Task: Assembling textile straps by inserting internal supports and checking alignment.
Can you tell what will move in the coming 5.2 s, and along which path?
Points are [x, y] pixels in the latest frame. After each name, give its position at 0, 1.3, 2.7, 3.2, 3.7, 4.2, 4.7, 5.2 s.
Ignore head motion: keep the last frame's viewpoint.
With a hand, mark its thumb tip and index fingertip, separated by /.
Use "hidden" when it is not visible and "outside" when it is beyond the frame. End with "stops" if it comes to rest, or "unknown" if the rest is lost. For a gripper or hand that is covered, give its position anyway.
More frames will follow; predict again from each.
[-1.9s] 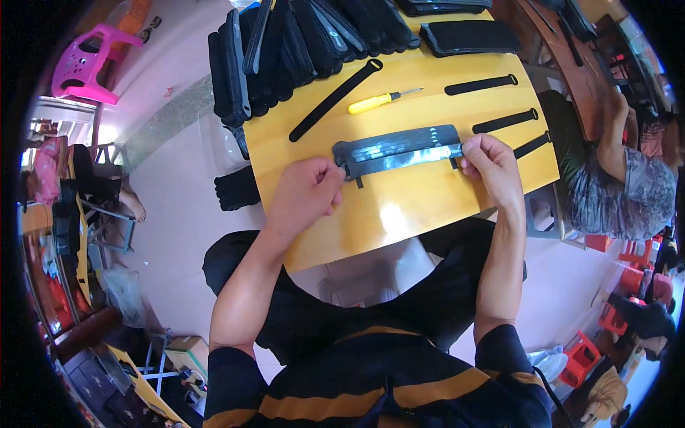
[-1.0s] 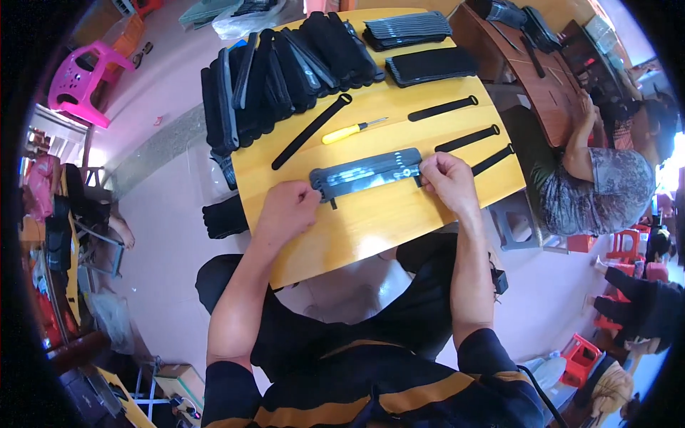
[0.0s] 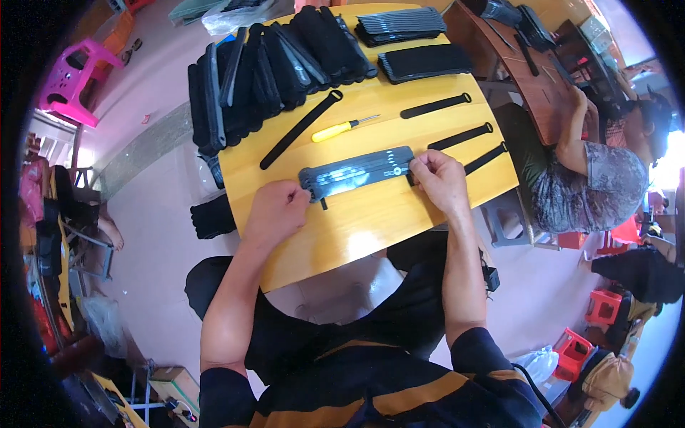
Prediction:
black hook-and-loop strap: [301, 127] [301, 127] [301, 127] [301, 127] [304, 123] [320, 103] [367, 170] [351, 198]
left hand: [306, 195]/[301, 208] [309, 194]/[302, 204] [333, 241]/[338, 198] [319, 210]/[318, 176] [277, 159]/[268, 153] [274, 162]/[274, 161] [329, 212]/[331, 208] [306, 193]/[306, 200]
right hand: [413, 162]/[415, 170] [412, 162]/[419, 168] [394, 193]/[403, 171] [405, 181]/[417, 164] [368, 184]/[369, 177] [358, 180]/[355, 171] [366, 176]/[361, 162] [365, 209]/[363, 195]

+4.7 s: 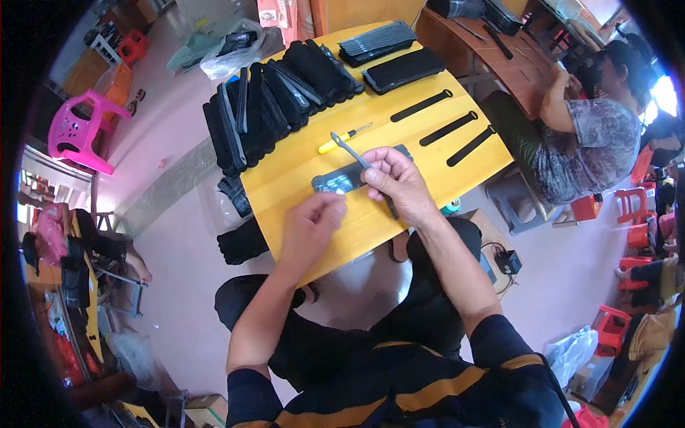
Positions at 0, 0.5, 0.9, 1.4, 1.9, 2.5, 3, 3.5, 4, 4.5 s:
black hook-and-loop strap: [369, 169] [360, 196] [373, 200] [374, 186] [372, 186] stops
left hand: [342, 209]/[344, 206] [320, 196]/[322, 203] [327, 215]/[328, 224] [326, 211]/[324, 220] [322, 209]/[320, 217] stops
right hand: [368, 171]/[362, 162] [373, 203]/[370, 192] [412, 186]/[411, 184] [416, 164]/[417, 160] stops

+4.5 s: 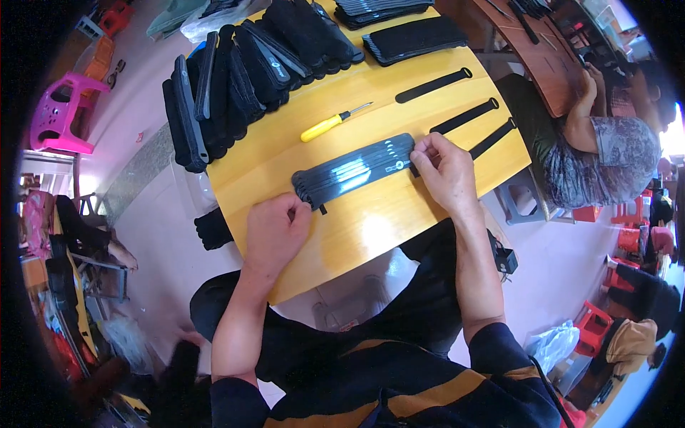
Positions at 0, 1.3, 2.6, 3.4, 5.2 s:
black hook-and-loop strap: [492, 139] [492, 139] [492, 139] [492, 139] [366, 175]
left hand: [303, 206]/[300, 214] [300, 185]/[296, 186] [316, 170]/[307, 169] [313, 159]/[305, 160] [309, 207]/[321, 195]
right hand: [417, 154]/[421, 154] [416, 156]/[423, 153] [360, 216]/[385, 165] [380, 193]/[412, 151] [440, 154]/[428, 142]

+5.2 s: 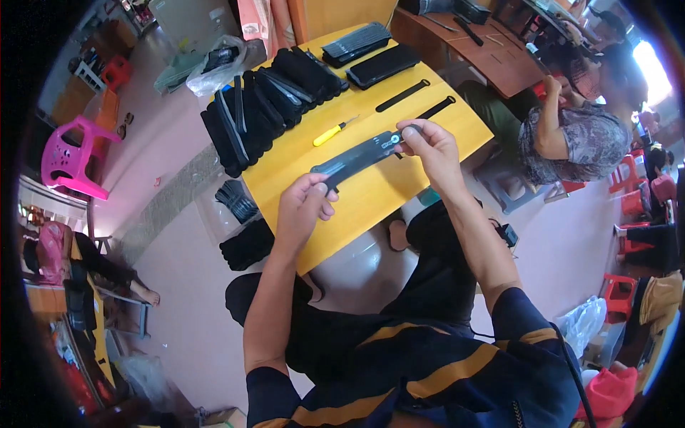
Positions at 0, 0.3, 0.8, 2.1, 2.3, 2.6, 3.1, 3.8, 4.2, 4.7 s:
left hand: [324, 188]/[331, 181] [318, 196]/[322, 199] [322, 198]/[327, 207] [318, 201]/[314, 209] [318, 201]/[314, 209] [318, 200]/[315, 208] [319, 199]/[316, 208] [322, 198]/[317, 207] [301, 187]/[297, 198] [327, 167]/[322, 167]
right hand: [406, 130]/[397, 126] [397, 147]/[392, 145] [403, 148]/[403, 148] [401, 150]/[402, 151] [402, 151]/[403, 152] [402, 150]/[403, 151] [402, 150]/[404, 150] [400, 149]/[404, 150] [399, 146]/[401, 140] [348, 202]/[342, 179]

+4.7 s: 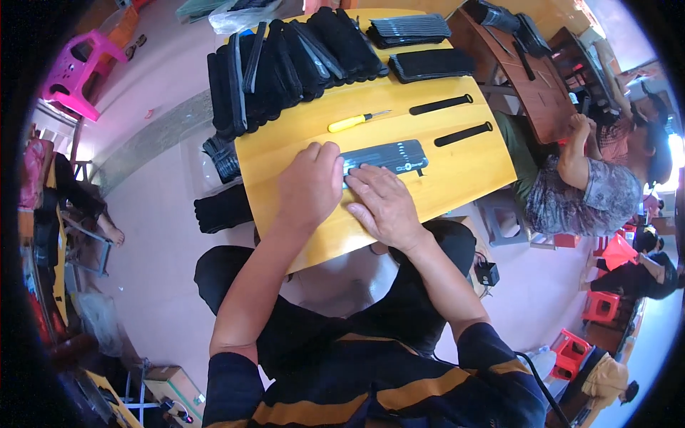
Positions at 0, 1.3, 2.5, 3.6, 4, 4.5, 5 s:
black hook-and-loop strap: [463, 134] [463, 134] [453, 198] [389, 198] [381, 184] stops
left hand: [338, 160]/[333, 158] [336, 151]/[328, 151] [328, 174]/[324, 171] [345, 218]/[342, 217] [325, 199]/[324, 202] [323, 193]/[322, 206] [320, 195]/[315, 205]
right hand: [350, 207]/[351, 179] [387, 197]/[422, 155] [458, 207]/[461, 197] [429, 174]/[428, 171] [430, 165]/[425, 167] stops

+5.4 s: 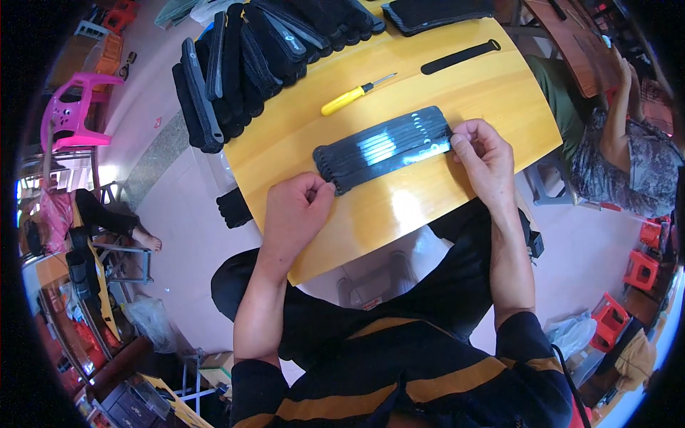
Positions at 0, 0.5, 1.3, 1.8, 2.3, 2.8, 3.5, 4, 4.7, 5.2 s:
black hook-and-loop strap: [394, 163] [400, 162] [399, 156] [409, 153] [405, 152] [403, 155] [404, 198] [372, 288] stops
black hook-and-loop strap: [460, 57] [460, 57] [460, 57] [460, 57] [460, 57] [460, 57] [460, 57] [460, 57] [459, 55] [501, 98]
left hand: [329, 188]/[326, 198] [327, 187]/[323, 197] [329, 187]/[323, 197] [327, 190]/[321, 199] [327, 188]/[322, 198] [327, 189]/[322, 197] [327, 178]/[316, 189] [357, 136]/[349, 134] [360, 137]/[348, 136] [336, 142]/[327, 137]
right hand: [454, 136]/[454, 135] [453, 136]/[452, 136] [452, 136]/[453, 137] [451, 136]/[452, 138] [451, 134]/[454, 138] [450, 136]/[453, 137] [449, 133]/[460, 122] [375, 107]/[383, 70] [453, 73]/[467, 47] [492, 116]/[492, 92]

